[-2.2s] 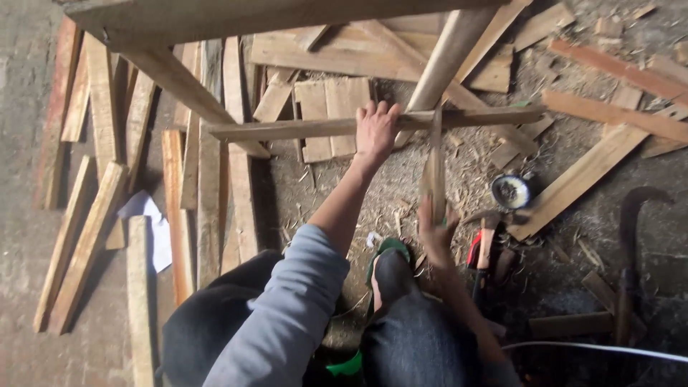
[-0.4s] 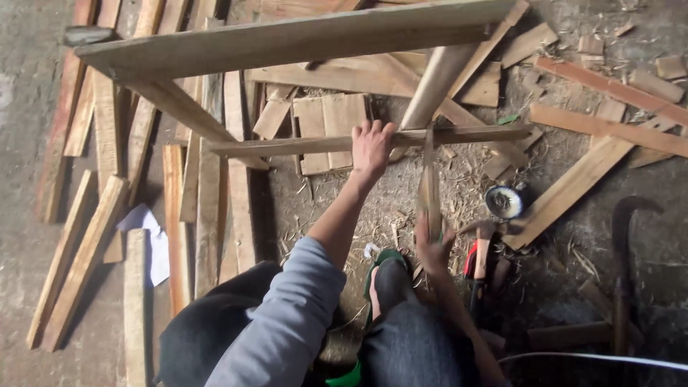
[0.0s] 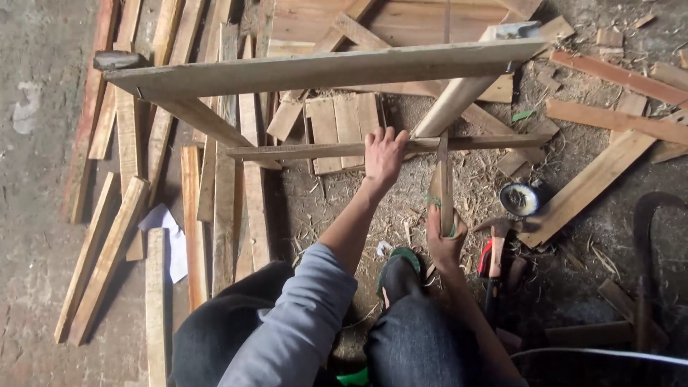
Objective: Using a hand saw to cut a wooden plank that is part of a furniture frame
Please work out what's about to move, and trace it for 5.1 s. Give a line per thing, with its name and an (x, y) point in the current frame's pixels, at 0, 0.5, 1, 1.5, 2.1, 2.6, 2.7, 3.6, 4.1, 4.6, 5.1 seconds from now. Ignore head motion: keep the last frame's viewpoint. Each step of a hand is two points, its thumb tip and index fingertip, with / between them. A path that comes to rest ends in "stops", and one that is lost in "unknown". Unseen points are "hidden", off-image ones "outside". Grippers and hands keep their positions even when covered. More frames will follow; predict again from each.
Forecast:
hand saw with wooden handle and green string: (444, 181) (444, 173) (453, 164) (460, 154) (449, 158) (439, 161) (444, 163) (429, 158) (436, 159) (453, 162) (441, 196)
left hand: (407, 152)/(404, 140) (406, 149)/(402, 140) (406, 151)/(402, 142) (404, 149)/(401, 140) (403, 145)/(398, 138) (403, 140)/(399, 131) (404, 141)/(400, 131) (399, 139)/(395, 130) (402, 147)/(397, 137) (402, 144)/(396, 135) (402, 140)/(397, 130)
right hand: (435, 206)/(431, 211) (438, 199)/(435, 203) (446, 188)/(443, 194) (454, 165)/(450, 175) (443, 183)/(441, 184) (425, 194)/(424, 195) (435, 186)/(442, 189) (402, 198)/(411, 191) (417, 193)/(410, 210) (436, 205)/(431, 225) (442, 238)/(430, 268)

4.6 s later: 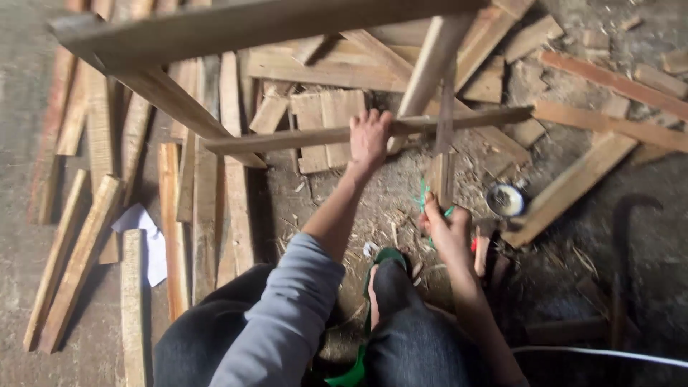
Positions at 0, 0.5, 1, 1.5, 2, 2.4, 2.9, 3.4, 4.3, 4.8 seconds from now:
hand saw with wooden handle and green string: (444, 153) (433, 187) (431, 171) (429, 182) (431, 181) (427, 195) (427, 191) (426, 186) (431, 178) (447, 153)
right hand: (426, 196)/(421, 217) (432, 230)/(419, 260) (432, 211)/(418, 225) (428, 225)/(418, 249) (427, 228)/(419, 248) (425, 242)/(418, 258) (425, 237)/(418, 252) (424, 233)/(416, 243) (431, 213)/(420, 228) (456, 184)/(441, 198)

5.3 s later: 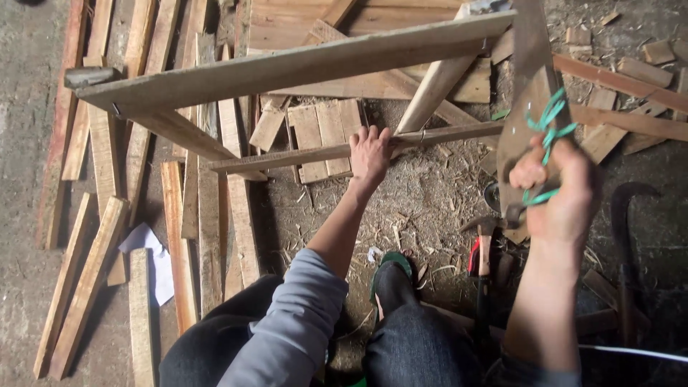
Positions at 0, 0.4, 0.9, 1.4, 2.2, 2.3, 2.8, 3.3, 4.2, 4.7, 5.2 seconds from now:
hand saw with wooden handle and green string: hidden (583, 175) (571, 193) (544, 205) stops
wooden furniture frame with two legs and crossbars: (314, 155) (311, 157) (309, 157) (311, 154) (320, 148) (318, 147) (330, 141) (325, 147) (329, 138) (316, 144) (326, 158)
left hand: (398, 144)/(385, 143) (389, 143)/(383, 139) (386, 140)/(379, 141) (381, 146)/(380, 138) (308, 158)/(312, 153) (278, 175)/(275, 172) (245, 158)/(227, 145) (247, 149)/(233, 151) (227, 117)/(228, 140) (208, 125)/(218, 145) (204, 147)/(190, 131)
right hand: (556, 149)/(533, 147) (536, 219)/(536, 222) (535, 244)/(544, 248) (508, 176)/(523, 156) (409, 74)/(434, 42) (411, 71)/(438, 43) (421, 71)/(448, 46) (408, 106)/(428, 91) (406, 114)/(429, 102) (394, 127)/(420, 117) (409, 152)/(431, 135)

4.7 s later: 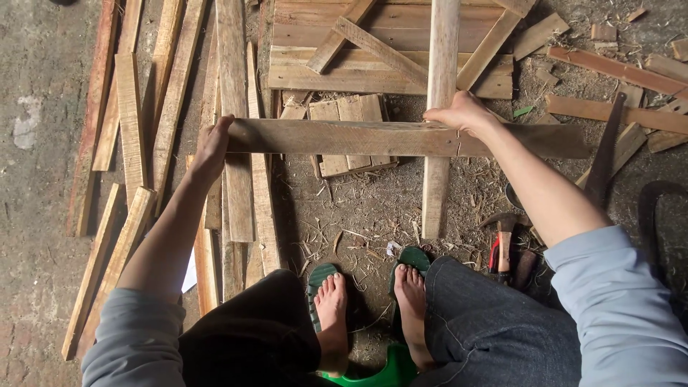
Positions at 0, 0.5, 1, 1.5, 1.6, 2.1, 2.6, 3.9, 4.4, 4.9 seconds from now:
wooden furniture frame with two legs and crossbars: (339, 137) (352, 149) (351, 150) (352, 103) (353, 99) (349, 109) (347, 100) (344, 119) (343, 117) (341, 112)
left hand: (236, 114)/(243, 134) (235, 132)/(220, 117) (214, 155)/(231, 150) (195, 85)/(215, 104) (174, 73)/(219, 96) (217, 127)/(213, 118) (229, 116)/(218, 110) (243, 138)/(235, 139) (323, 146)/(311, 99) (318, 112)/(312, 106)
right hand: (418, 122)/(444, 114) (436, 146)/(457, 131) (469, 152)/(463, 155) (495, 119)/(470, 128) (487, 102)/(468, 111) (553, 128)/(535, 63) (471, 93)/(487, 93) (455, 124)/(472, 83) (444, 126)/(460, 102) (470, 97)/(466, 82)

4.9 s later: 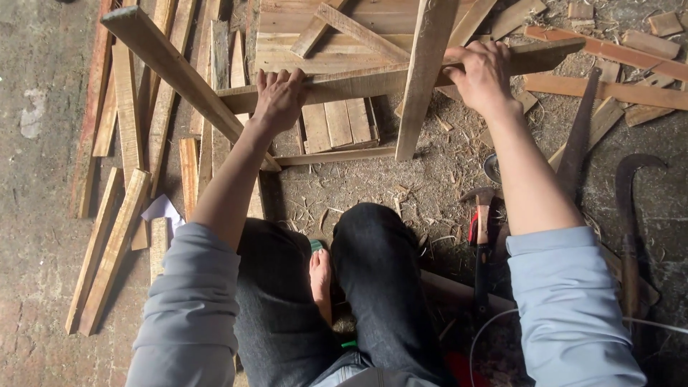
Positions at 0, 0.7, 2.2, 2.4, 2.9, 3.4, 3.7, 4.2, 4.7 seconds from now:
hand saw with wooden handle and green string: (573, 159) (573, 159) (573, 159) (573, 159) (573, 159) (574, 165) (560, 167) (622, 152) (484, 126)
wooden furniture frame with two legs and crossbars: (328, 86) (320, 84) (317, 94) (316, 99) (312, 97) (311, 98) (309, 102) (310, 98) (306, 97)
left hand: (307, 86)/(301, 81) (305, 84)/(301, 78) (385, 84)/(374, 78) (386, 87)/(374, 77) (377, 93)/(369, 81) (378, 94)/(368, 82) (373, 99)/(366, 88) (386, 87)/(372, 82) (378, 92)/(371, 80)
right hand: (449, 69)/(444, 55) (440, 62)/(437, 57) (518, 248)/(527, 257) (516, 243)/(532, 248) (509, 250)/(529, 252) (519, 235)/(551, 233) (515, 237)/(535, 232) (582, 210)/(581, 211) (477, 196)/(469, 197)

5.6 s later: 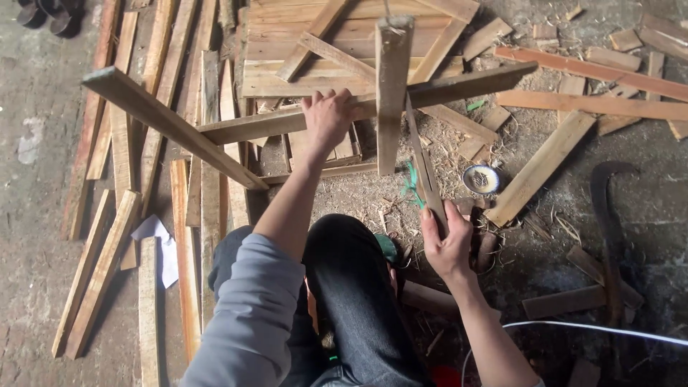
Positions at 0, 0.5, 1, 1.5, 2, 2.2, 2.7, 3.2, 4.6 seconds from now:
hand saw with wooden handle and green string: (417, 145) (413, 143) (414, 142) (425, 126) (415, 137) (410, 137) (412, 135) (410, 137) (413, 119)
left hand: (355, 108)/(349, 98) (361, 109)/(349, 101) (365, 110)/(353, 101) (368, 109)/(353, 99) (374, 109)/(369, 93) (386, 126)/(371, 96) (390, 115)/(374, 96) (393, 113)/(377, 94) (391, 119)/(376, 98)
right hand: (425, 207)/(423, 216) (421, 198)/(417, 212) (424, 195)/(420, 214) (426, 183)/(426, 192) (417, 190)/(411, 189) (409, 187)/(405, 199) (415, 184)/(410, 203) (414, 182)/(411, 204) (411, 162)/(408, 182)

